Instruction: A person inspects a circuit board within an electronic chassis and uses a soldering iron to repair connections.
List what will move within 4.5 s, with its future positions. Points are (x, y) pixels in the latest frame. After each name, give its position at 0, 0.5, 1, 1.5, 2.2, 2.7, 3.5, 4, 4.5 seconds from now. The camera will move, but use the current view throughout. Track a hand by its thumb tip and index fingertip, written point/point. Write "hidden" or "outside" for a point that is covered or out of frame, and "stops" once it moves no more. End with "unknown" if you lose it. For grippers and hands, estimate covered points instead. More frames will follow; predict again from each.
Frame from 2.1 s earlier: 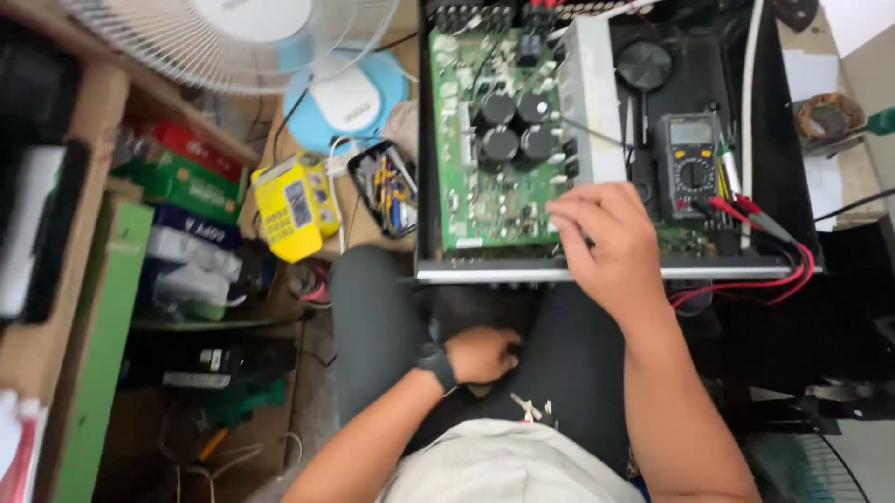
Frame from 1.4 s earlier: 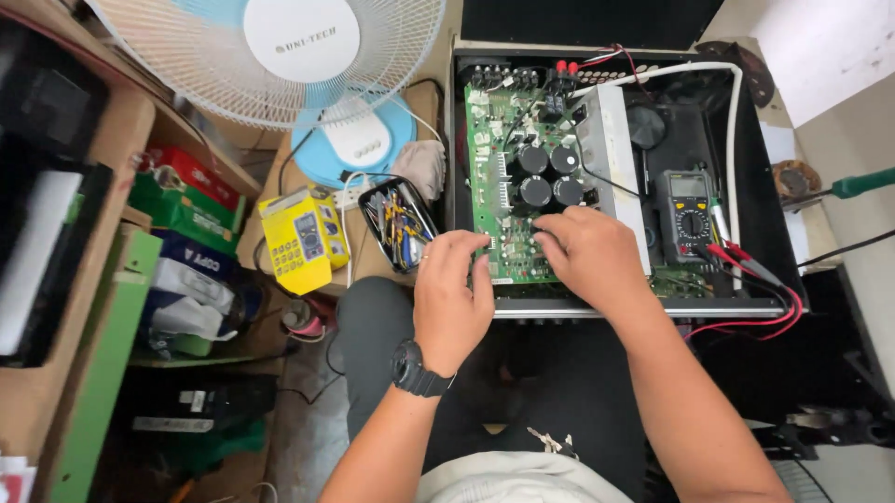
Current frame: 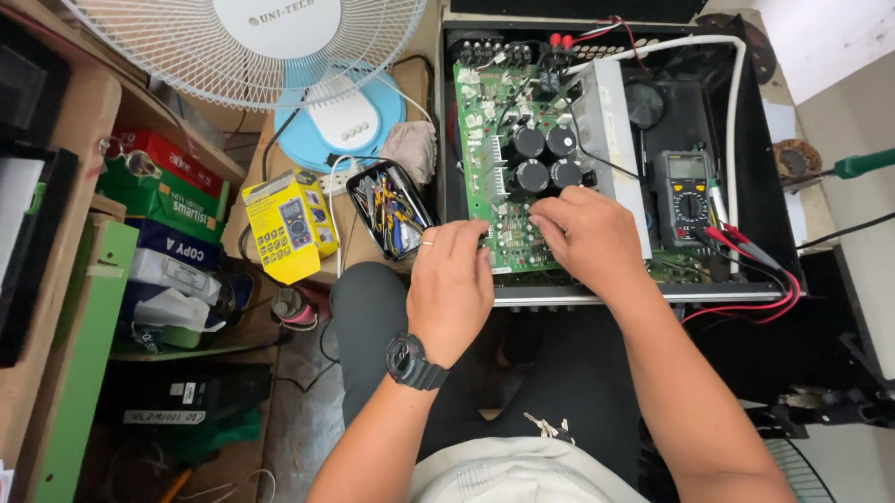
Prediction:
green circuit board with heatsink: (543, 161) (546, 162) (545, 162) (547, 161) (548, 162) (547, 162) (553, 159) (554, 161) (559, 145)
left hand: (478, 248)/(487, 225) (480, 249)/(487, 226) (483, 247)/(489, 223) (485, 248)/(498, 226) (484, 250)/(498, 227) (485, 248)/(498, 226) (484, 248)/(498, 223) (514, 257)/(487, 199) (535, 234)/(462, 181)
right hand: (540, 215)/(536, 216) (542, 214)/(539, 214) (545, 215)/(541, 215) (549, 218)/(544, 214) (549, 217)/(542, 216) (551, 215)/(541, 213) (600, 225)/(652, 175) (582, 205)/(607, 181) (617, 194)/(659, 143)

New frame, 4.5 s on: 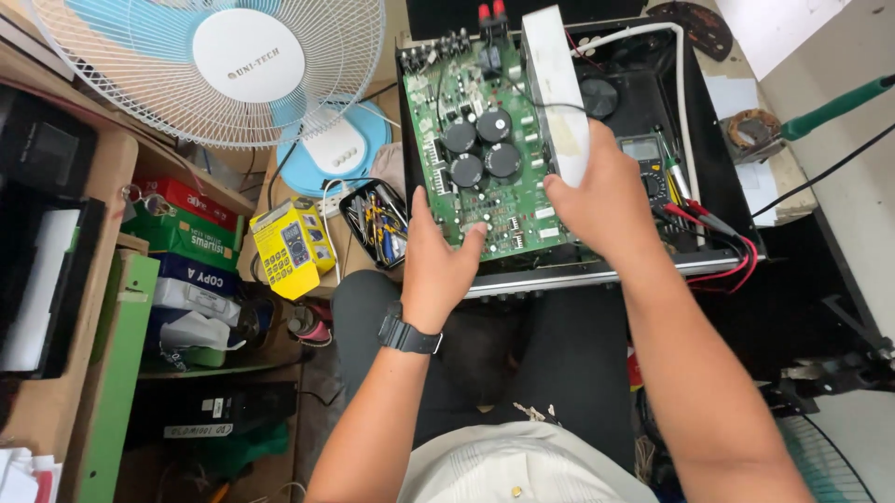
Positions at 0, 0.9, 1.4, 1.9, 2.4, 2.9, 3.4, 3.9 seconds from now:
left hand: (482, 225)/(417, 186) (468, 224)/(422, 188) (473, 232)/(426, 183) (473, 239)/(415, 182) (483, 245)/(417, 198) (499, 244)/(426, 190) (473, 236)/(417, 184) (468, 233)/(421, 182)
right hand: (549, 180)/(586, 129) (545, 165)/(578, 135) (574, 160)/(587, 161) (568, 167)/(580, 129) (556, 170)/(568, 127) (564, 169)/(575, 131) (558, 172)/(575, 134) (555, 174)/(575, 132)

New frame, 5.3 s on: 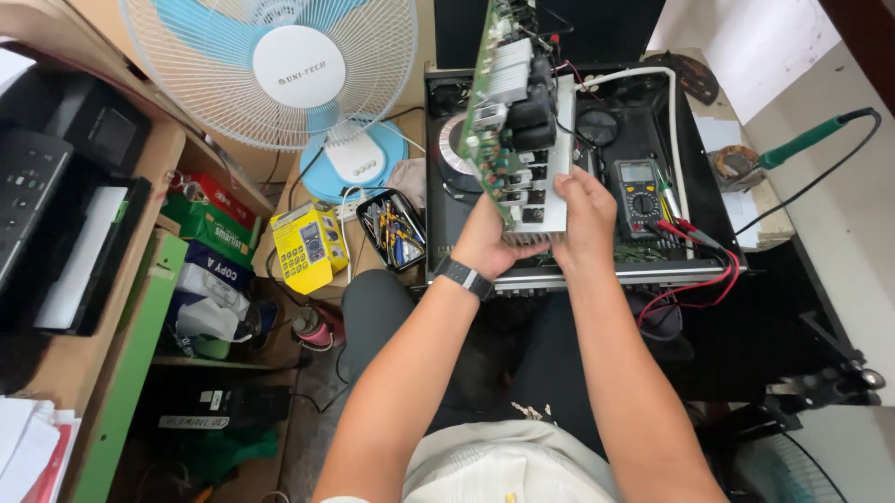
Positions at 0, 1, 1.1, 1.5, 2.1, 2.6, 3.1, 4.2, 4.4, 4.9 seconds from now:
green circuit board with heatsink: (520, 123) (509, 104) (507, 111) (508, 132) (512, 150) (510, 160) (504, 163) (502, 160) stops
left hand: (505, 167)/(536, 191) (453, 157)/(446, 177) (454, 164)/(433, 169) (461, 183)/(429, 177) (471, 196)/(438, 185) (475, 213)/(438, 185) (473, 216)/(436, 173) (478, 216)/(453, 174) stops
right hand: (556, 178)/(561, 168) (664, 127)/(627, 118) (663, 124)/(624, 111) (590, 163)/(588, 137) (580, 196)/(587, 163) (575, 209)/(586, 177) (570, 213)/(575, 183) (542, 224)/(527, 218) stops

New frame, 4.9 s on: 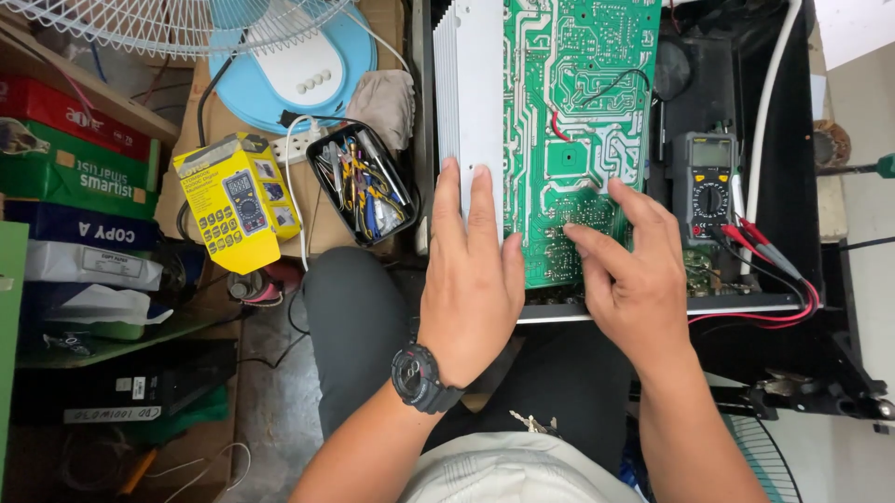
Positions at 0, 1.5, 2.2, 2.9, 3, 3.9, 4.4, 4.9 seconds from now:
green circuit board with heatsink: (548, 137) (544, 133) (562, 141) (557, 154) stops
green-handled soldering iron: (884, 166) (884, 166) (884, 166) outside outside (892, 247) outside outside
left hand: (508, 231)/(480, 168) (510, 232)/(481, 167) (590, 252)/(595, 207) (640, 293)/(646, 259) (637, 291)/(644, 259) (633, 291)/(638, 269) stops
right hand: (591, 237)/(569, 228) (606, 236)/(588, 226) (764, 236)/(763, 224) outside outside (890, 243)/outside outside (887, 259)/outside

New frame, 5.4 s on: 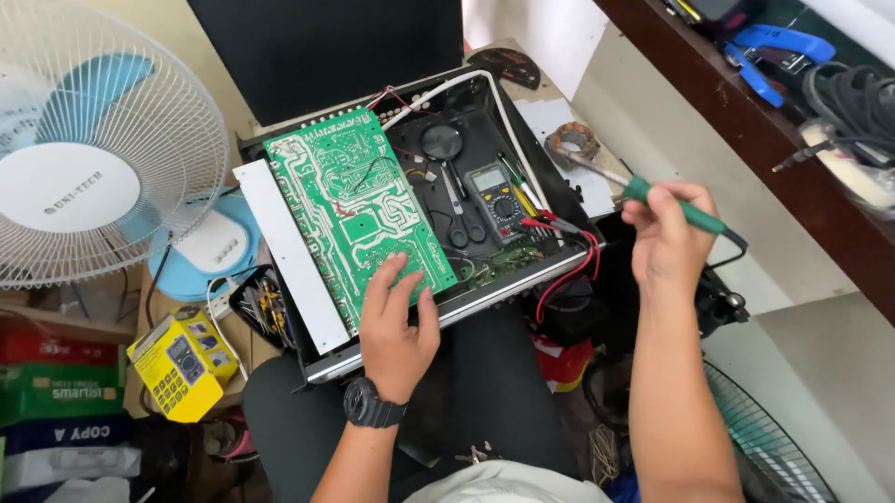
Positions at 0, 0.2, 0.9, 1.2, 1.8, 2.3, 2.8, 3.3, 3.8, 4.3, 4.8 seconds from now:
green-handled soldering iron: (652, 196) (639, 146) (630, 149) (626, 130) (598, 121) (602, 123) (605, 126) (608, 128) (608, 128) (608, 128) hidden
black power cord with plug: hidden hidden hidden hidden hidden hidden hidden hidden (566, 306) (528, 336) (436, 402)
left hand: (425, 288)/(421, 273) (426, 289)/(422, 273) (427, 292)/(424, 276) (426, 291)/(423, 276) (430, 287)/(425, 270) (335, 407)/(345, 396) (298, 398)/(297, 390) (436, 394)/(438, 380) (462, 385)/(462, 373) (473, 377)/(459, 359) (331, 403)/(332, 397)
right hand: (656, 187)/(666, 187) (631, 145)/(642, 136) (622, 151)/(626, 149) (602, 131)/(640, 108) (585, 140)/(622, 126) (392, 328)/(384, 312) (402, 458)/(390, 457) (544, 331)/(534, 329) (549, 292)/(548, 298) (527, 334)/(524, 335) (483, 358)/(479, 358)

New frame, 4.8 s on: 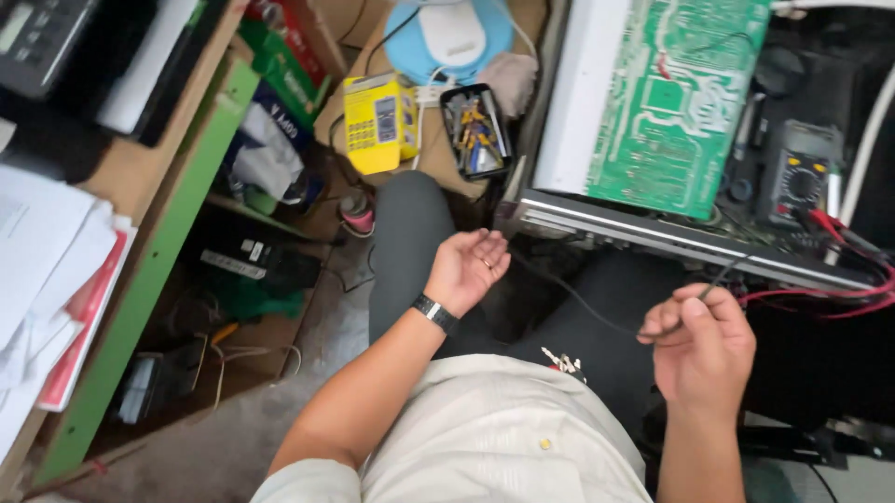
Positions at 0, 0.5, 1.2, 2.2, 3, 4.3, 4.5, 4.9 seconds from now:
black power cord with plug: (587, 305) (485, 270) (475, 187) (448, 141) (467, 78) (439, 66) (443, 59) (448, 61)
left hand: (481, 238)/(485, 235) (484, 238)/(494, 243) (469, 161)/(458, 168) (443, 150)/(437, 139) (467, 88)/(481, 86) (432, 76)/(427, 76) (430, 76)/(428, 75) (434, 82)/(435, 81)
right hand: (687, 302)/(682, 300) (495, 292)/(479, 270) (491, 183)/(486, 182) (468, 185)/(459, 144) (453, 180)/(440, 138) (449, 180)/(451, 149) (453, 180)/(456, 148) (456, 179)/(458, 146)

